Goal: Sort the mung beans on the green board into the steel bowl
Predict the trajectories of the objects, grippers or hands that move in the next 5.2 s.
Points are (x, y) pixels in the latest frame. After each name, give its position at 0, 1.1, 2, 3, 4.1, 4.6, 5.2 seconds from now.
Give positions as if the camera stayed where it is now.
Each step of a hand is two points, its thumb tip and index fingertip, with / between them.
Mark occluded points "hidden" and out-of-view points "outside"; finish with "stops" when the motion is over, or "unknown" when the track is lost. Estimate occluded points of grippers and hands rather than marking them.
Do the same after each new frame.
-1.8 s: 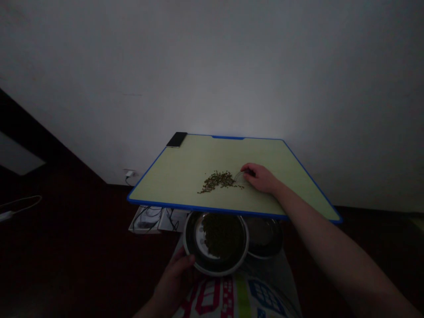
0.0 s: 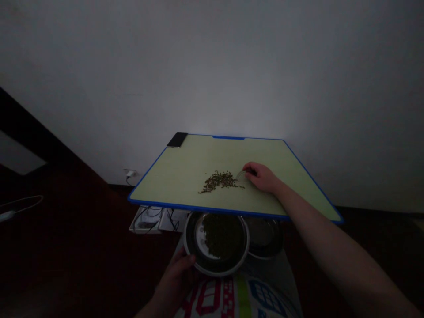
clear plastic scraper: (240, 175) (237, 177) (238, 176) (237, 178) (234, 178) stops
right hand: (247, 175)/(243, 172) (243, 177)/(238, 174) (244, 177)/(240, 174) (243, 179)/(239, 176) (239, 179)/(235, 177) stops

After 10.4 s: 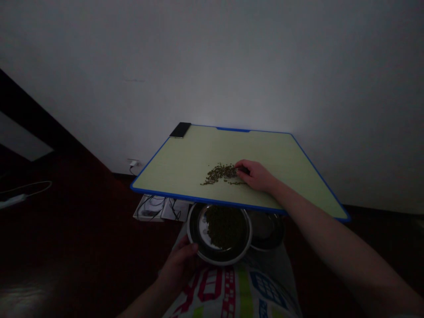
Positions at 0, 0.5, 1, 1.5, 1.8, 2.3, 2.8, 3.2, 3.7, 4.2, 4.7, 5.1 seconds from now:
clear plastic scraper: (233, 172) (230, 173) (229, 181) (271, 178) (256, 180) (233, 182) (247, 180) (261, 192) (232, 187) (223, 188) (219, 196) (233, 184)
left hand: (199, 247)/(203, 233) (199, 246)/(203, 232) (198, 245)/(203, 228) (199, 244)/(203, 229) (199, 244)/(202, 231) (200, 247)/(202, 232) (199, 245)/(202, 223) (200, 247)/(203, 227) (200, 245)/(203, 224) (200, 245)/(203, 223) (199, 246)/(202, 223) (198, 246)/(201, 228)
right hand: (238, 173)/(234, 170) (234, 173)/(229, 169) (234, 178)/(228, 175) (275, 178)/(273, 174) (261, 182)/(261, 180) (239, 183)/(238, 181) (251, 181)/(250, 178) (264, 192)/(267, 191) (237, 187)/(240, 185) (228, 188)/(225, 183) (223, 198)/(219, 193) (238, 185)/(235, 180)

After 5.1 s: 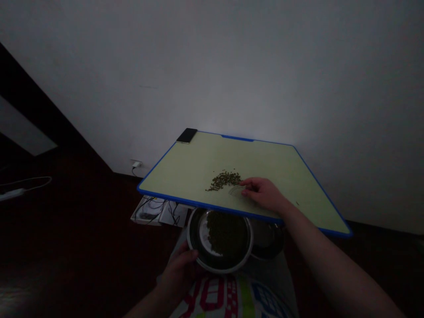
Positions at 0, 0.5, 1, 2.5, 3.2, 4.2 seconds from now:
clear plastic scraper: (237, 191) (251, 179) (238, 178) (227, 181) (226, 181) (225, 187)
left hand: (200, 252)/(203, 234) (199, 250)/(203, 229) (196, 248)/(200, 226) (195, 247)/(199, 231) (193, 248)/(196, 233) (194, 247)/(197, 226)
right hand: (242, 193)/(238, 187) (257, 179)/(253, 178) (241, 178)/(237, 175) (232, 182)/(225, 178) (232, 185)/(225, 181) (229, 188)/(225, 182)

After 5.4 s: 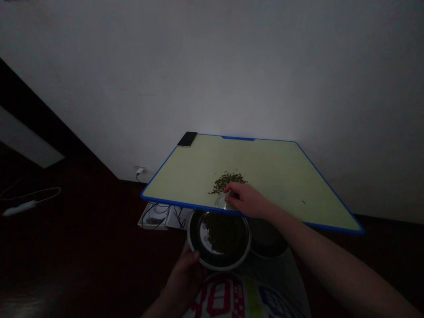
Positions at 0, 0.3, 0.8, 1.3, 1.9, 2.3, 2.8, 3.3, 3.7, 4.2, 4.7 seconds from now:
clear plastic scraper: (222, 200) (224, 200) (226, 192) (227, 187) (225, 186) (224, 186) (222, 184) (224, 186) (223, 184) (220, 184) (217, 188)
left hand: (201, 252)/(202, 229) (200, 252)/(203, 231) (200, 252)/(203, 233) (200, 252)/(202, 234) (200, 252)/(202, 233) (199, 251)/(203, 237) (199, 252)/(203, 234) (199, 252)/(203, 231) (200, 252)/(202, 232) (199, 252)/(203, 231) (200, 252)/(201, 238)
right hand: (227, 199)/(224, 195) (231, 202)/(227, 198) (230, 193)/(227, 189) (232, 189)/(230, 184) (230, 188)/(228, 184) (229, 187)/(227, 183) (227, 185)/(226, 182) (229, 189)/(227, 184) (228, 186)/(227, 183) (226, 186)/(222, 184) (224, 189)/(220, 187)

